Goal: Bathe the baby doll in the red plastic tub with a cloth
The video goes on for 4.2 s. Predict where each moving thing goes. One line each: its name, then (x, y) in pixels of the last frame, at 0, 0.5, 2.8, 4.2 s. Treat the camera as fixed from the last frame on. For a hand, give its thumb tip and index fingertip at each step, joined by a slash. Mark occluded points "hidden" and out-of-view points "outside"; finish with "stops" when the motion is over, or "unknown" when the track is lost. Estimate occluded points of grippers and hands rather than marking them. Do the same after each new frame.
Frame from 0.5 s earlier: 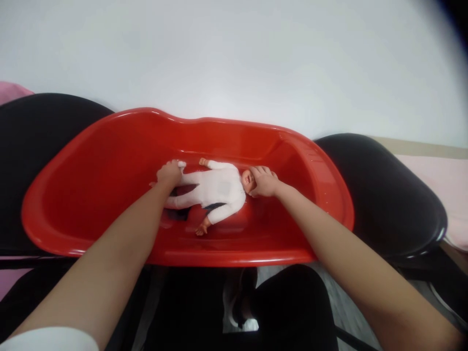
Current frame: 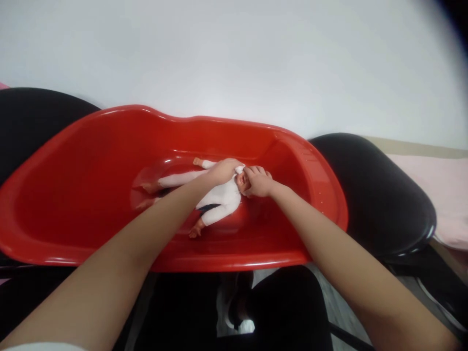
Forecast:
small white patterned washcloth: (238, 170) (210, 162) (211, 163) hidden
left hand: (236, 169)/(241, 170) (209, 161)/(210, 161) (209, 162)/(211, 160) unknown

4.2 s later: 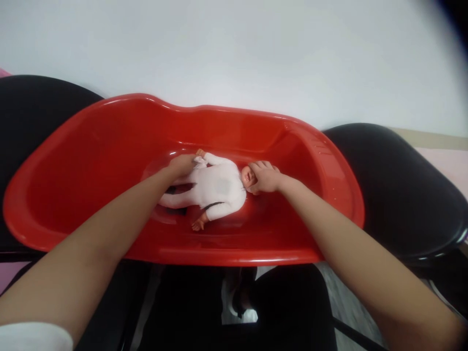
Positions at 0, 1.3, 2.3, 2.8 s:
small white patterned washcloth: hidden (210, 161) (200, 186) hidden
right hand: (252, 191)/(248, 173) (252, 191)/(247, 173) (250, 193)/(247, 170) (237, 188)/(234, 167)

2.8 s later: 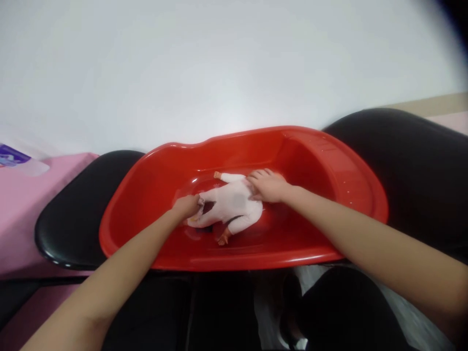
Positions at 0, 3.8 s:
right hand: (251, 200)/(246, 181) (244, 201)/(235, 195)

